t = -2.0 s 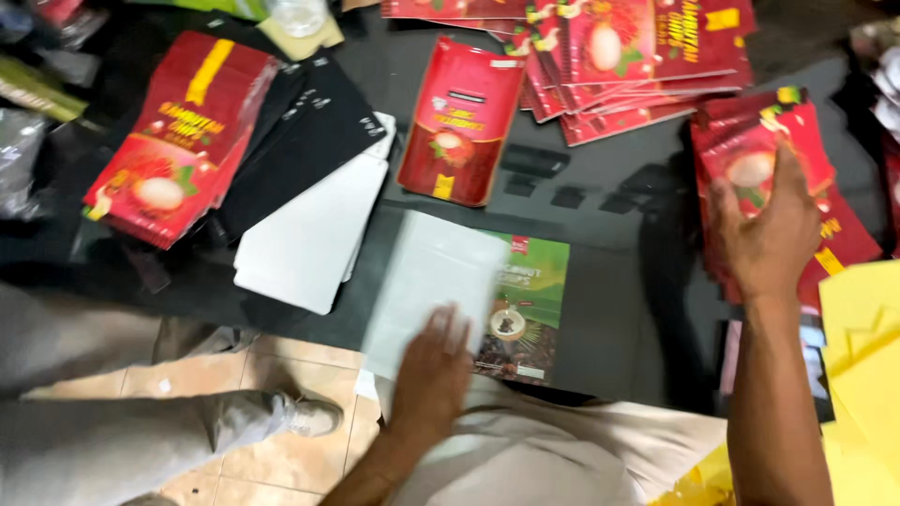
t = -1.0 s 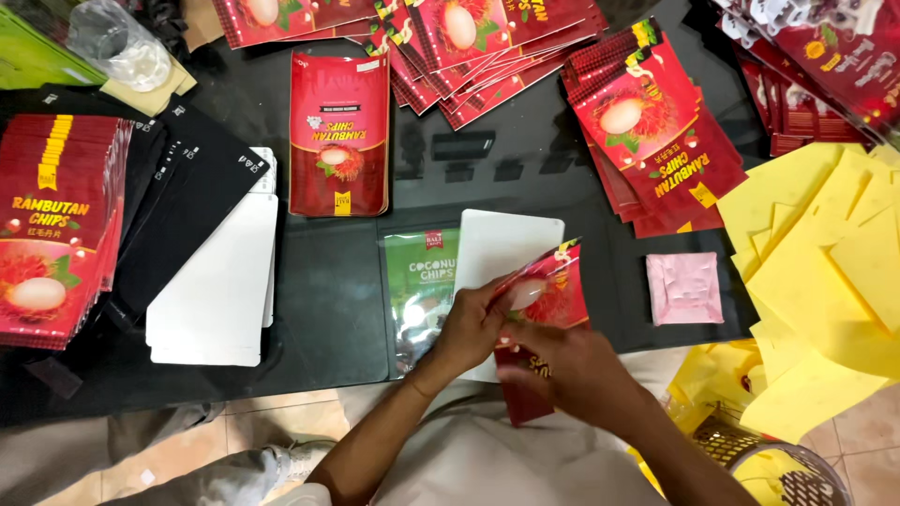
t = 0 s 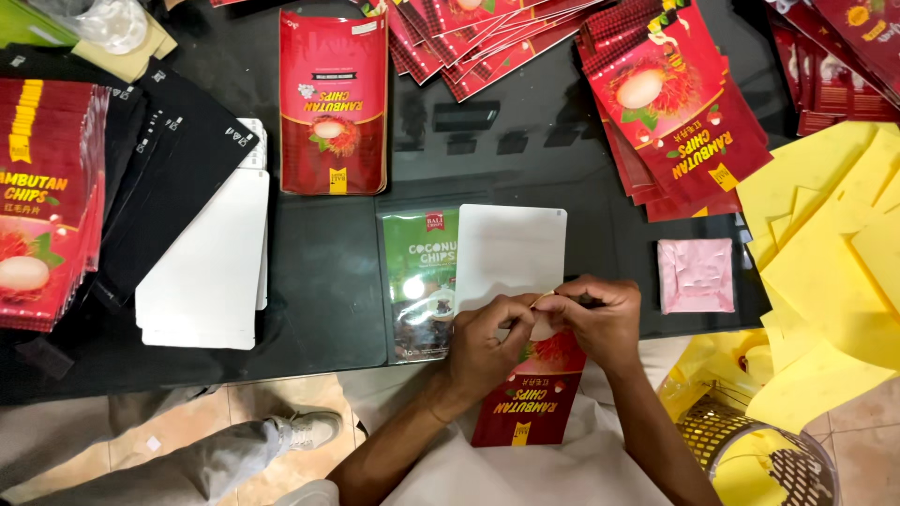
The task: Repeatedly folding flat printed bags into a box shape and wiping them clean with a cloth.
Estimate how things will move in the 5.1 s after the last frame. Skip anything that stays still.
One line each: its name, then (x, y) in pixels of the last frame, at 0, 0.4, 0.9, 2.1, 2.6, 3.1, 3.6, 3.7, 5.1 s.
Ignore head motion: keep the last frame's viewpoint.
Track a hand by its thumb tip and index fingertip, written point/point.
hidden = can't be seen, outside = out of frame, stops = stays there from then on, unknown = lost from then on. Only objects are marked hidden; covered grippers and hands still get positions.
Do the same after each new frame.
red rambutan chips label with large fruit picture: (532, 377) (579, 404) (526, 349) (516, 279) (515, 282) (515, 291) (558, 294) (551, 292) (501, 280)
yellow backing sheet: (560, 320) (587, 348) hidden hidden hidden hidden hidden hidden (857, 326)
left hand: (532, 310)/(535, 315) (571, 368)/(569, 359) (455, 273)/(453, 273) (467, 209)/(462, 228) (466, 210)/(462, 228) (469, 215)/(459, 235) (486, 332)/(474, 323) (480, 328)/(468, 310) (534, 282)/(526, 231)
right hand: (533, 301)/(548, 300) (616, 353)/(596, 318) (635, 337)/(577, 272) (570, 232)/(563, 221) (568, 231)/(562, 221) (565, 236)/(559, 224) (475, 284)/(495, 232) (481, 242)/(508, 213) (499, 311)/(534, 232)

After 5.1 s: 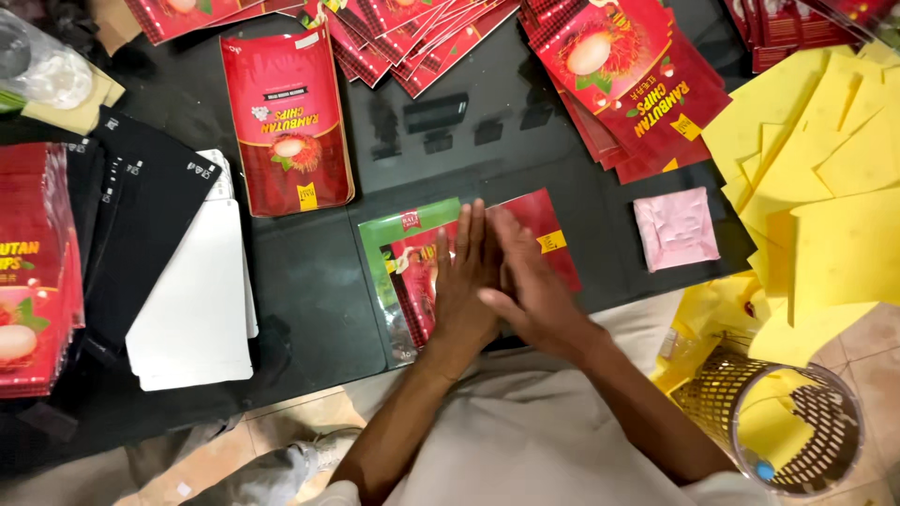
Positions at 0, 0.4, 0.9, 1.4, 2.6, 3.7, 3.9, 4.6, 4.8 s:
red rambutan chips label with large fruit picture: (481, 267) (477, 265) (492, 259) (505, 236) (503, 230) (501, 225) (503, 226) (502, 244) (495, 257)
pink folded cloth: (675, 229) (675, 229) (678, 259) (622, 276) (468, 214) (562, 300) (576, 342) (572, 405) (585, 320)
left hand: (514, 263)/(495, 213) (453, 291)/(422, 244) (473, 351)/(460, 313) (526, 357)/(536, 319) (537, 348)/(556, 327) (494, 309)/(469, 190) (505, 298)/(468, 194) (528, 233)/(517, 196) (500, 267)/(529, 235)
right hand: (485, 298)/(506, 214) (505, 270)/(527, 208) (695, 296)/(675, 255) (604, 305)/(610, 271) (502, 234)/(468, 201) (573, 275)/(555, 271) (602, 343)/(567, 331) (590, 404)/(540, 382) (591, 324)/(569, 297)

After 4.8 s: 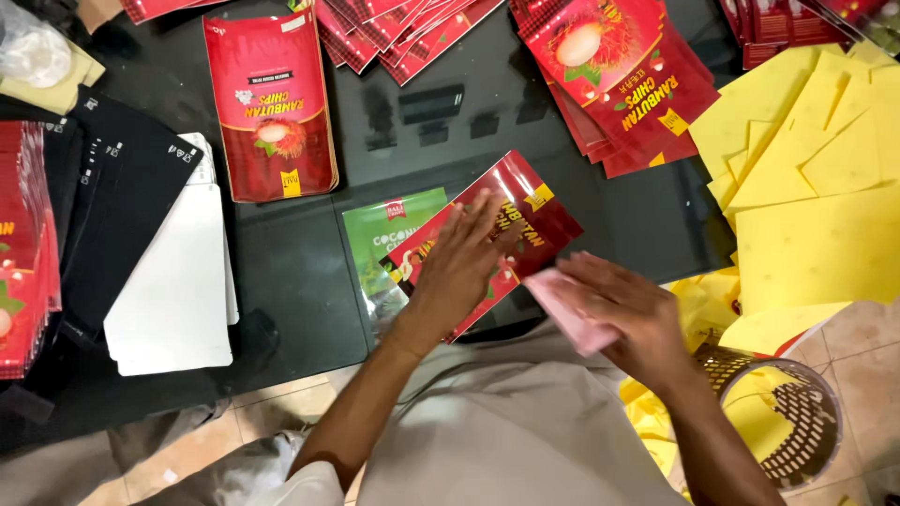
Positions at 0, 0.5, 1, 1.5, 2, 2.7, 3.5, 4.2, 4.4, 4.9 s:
white blank pouch: hidden hidden hidden hidden hidden (407, 219) (452, 244) (470, 236) stops
red rambutan chips label with large fruit picture: (482, 246) (478, 236) (455, 256) (454, 247) (457, 258) hidden hidden hidden hidden hidden
red rambutan chips label with small fruit picture: (270, 107) (270, 107) (270, 107) (270, 107) (270, 107) (270, 107) (270, 107) (514, 211) (513, 273) (516, 338)
pink folded cloth: (570, 311) (513, 256) (520, 319) (573, 281) (540, 213) (634, 219) stops
left hand: (487, 257)/(517, 225) (505, 297)/(452, 210) (455, 315)/(422, 211) (526, 261)/(500, 188) (528, 262)/(499, 189) (481, 312)/(488, 322) (337, 183)/(328, 172) (517, 298)/(507, 287) (469, 242)/(478, 229) (492, 284)/(510, 283)
right hand: (575, 315)/(554, 287) (518, 235)/(499, 228) (536, 318)/(511, 304) (573, 288)/(540, 268) (542, 213)/(520, 196) (571, 267)/(584, 200) (454, 268)/(447, 217) (544, 233)/(547, 195) (549, 278)/(547, 244) (490, 259)/(495, 241)

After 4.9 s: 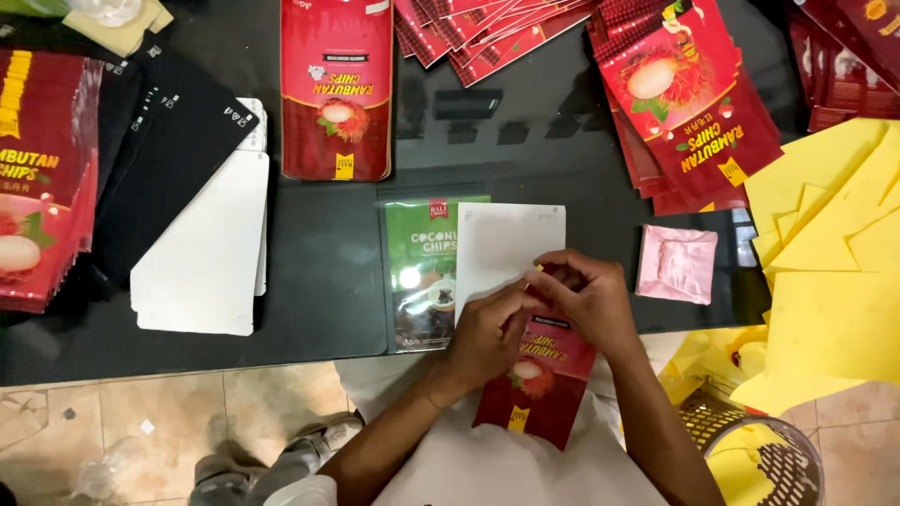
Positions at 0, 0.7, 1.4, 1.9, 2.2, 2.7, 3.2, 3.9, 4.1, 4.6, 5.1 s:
white blank pouch: (509, 256) (509, 256) (509, 256) (509, 256) (509, 256) (509, 256) (509, 256) (509, 256) (509, 256) (461, 323) (539, 293)
red rambutan chips label with small fruit picture: (541, 363) (533, 371) (551, 373) (557, 372) (537, 369) (517, 343) (516, 287) (516, 281) (516, 283) (520, 295) (545, 288)
yellow backing sheet: hidden hidden (555, 298) (625, 292) (604, 331) hidden hidden hidden hidden hidden hidden
left hand: (527, 306)/(546, 309) (522, 310)/(536, 306) (542, 326)/(545, 314) (478, 299)/(483, 298) (486, 291)/(482, 302) (456, 267)/(457, 272) (465, 209)/(461, 226) (461, 203)/(460, 224) (461, 204)/(461, 224) (464, 207)/(445, 222) (467, 331)/(463, 298)
right hand: (526, 279)/(534, 262) (539, 285)/(546, 281) (601, 313)/(591, 269) (546, 363)/(544, 341) (577, 353)/(569, 304) (613, 346)/(577, 282) (568, 230)/(581, 201) (563, 216)/(558, 204) (563, 217)/(558, 203) (552, 225)/(555, 215) (489, 259)/(468, 242)

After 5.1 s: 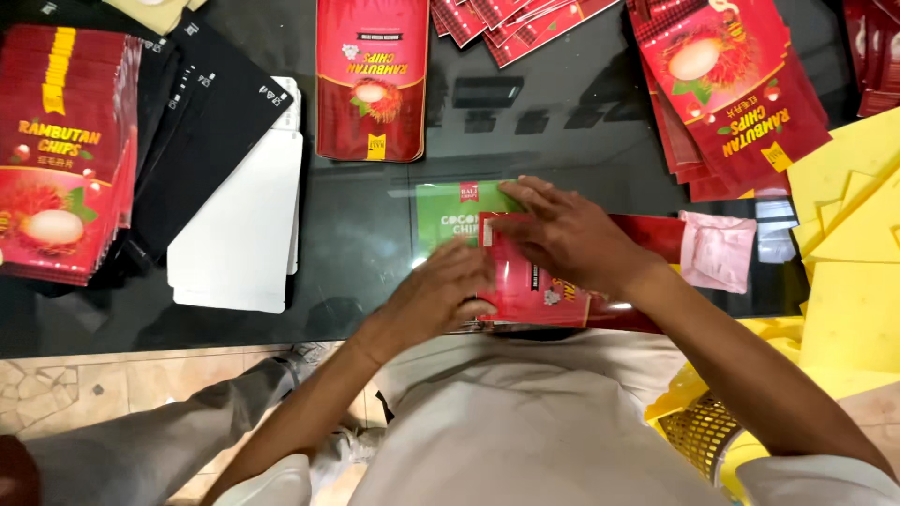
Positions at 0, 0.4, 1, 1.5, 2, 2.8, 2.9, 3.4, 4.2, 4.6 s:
white blank pouch: (574, 276) (647, 251) (635, 244) (625, 239) hidden hidden hidden hidden hidden hidden
red rambutan chips label with small fruit picture: (579, 273) (551, 248) (547, 263) (535, 249) (539, 262) (533, 214) (532, 212) (528, 210) (532, 218) (535, 216)
pink folded cloth: (716, 252) (716, 252) (716, 252) (716, 252) (716, 252) (596, 288) (572, 291) (552, 234) (506, 188) (519, 292)
yellow backing sheet: hidden hidden (731, 266) (881, 224) stops
left hand: (499, 315)/(494, 282) (490, 335)/(500, 216) (503, 329)/(490, 240) (558, 280)/(553, 223) (498, 367)/(490, 254) (569, 333)/(590, 312) (562, 338)/(577, 325) (581, 324)/(600, 303) (560, 333)/(585, 316) (545, 348)/(557, 335)
right hand: (522, 243)/(501, 225) (713, 207)/(663, 228) (802, 300)/(804, 328) (507, 267)/(533, 200) (618, 276)/(646, 206) (607, 315)/(588, 290) (571, 325)/(554, 296) (538, 205)/(525, 196) (485, 162)/(492, 169) (525, 276)/(495, 252)

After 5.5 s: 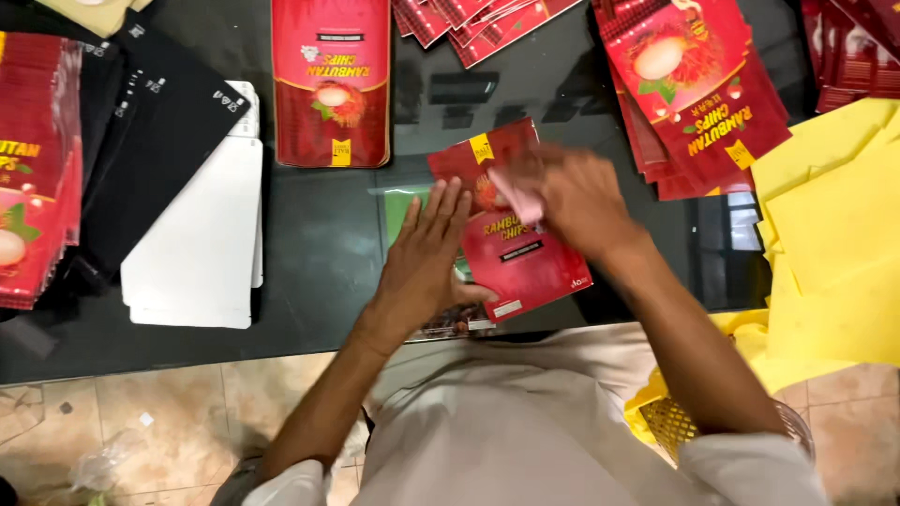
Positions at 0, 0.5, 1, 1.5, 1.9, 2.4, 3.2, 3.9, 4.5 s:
white blank pouch: hidden hidden hidden hidden hidden hidden hidden (461, 202) outside
red rambutan chips label with small fruit picture: (510, 222) (504, 217) (513, 226) (499, 260) (481, 259) (471, 247) (469, 255) hidden hidden
pink folded cloth: (517, 194) (484, 237) (584, 394) (563, 316) (497, 210) (600, 302) (604, 323) (677, 261) (677, 261)
white blank pouch: (194, 236) (194, 236) (194, 236) (194, 236) (194, 236) (194, 236) (194, 236) (194, 236) (385, 266)
left hand: (498, 303)/(471, 194) (466, 194)/(473, 173) (596, 289)/(580, 233) (499, 317)/(468, 237) (491, 318)/(462, 230) (529, 282)/(517, 206) (547, 292)/(524, 200) (367, 205)/(373, 184) (437, 324)/(438, 287)
right hand: (508, 187)/(508, 185) (513, 246)/(488, 233) (612, 396)/(546, 371) (558, 321)/(533, 303) (497, 220)/(480, 202) (611, 320)/(573, 289) (593, 306)/(577, 296) (490, 262)/(482, 247) (620, 112)/(672, 62)

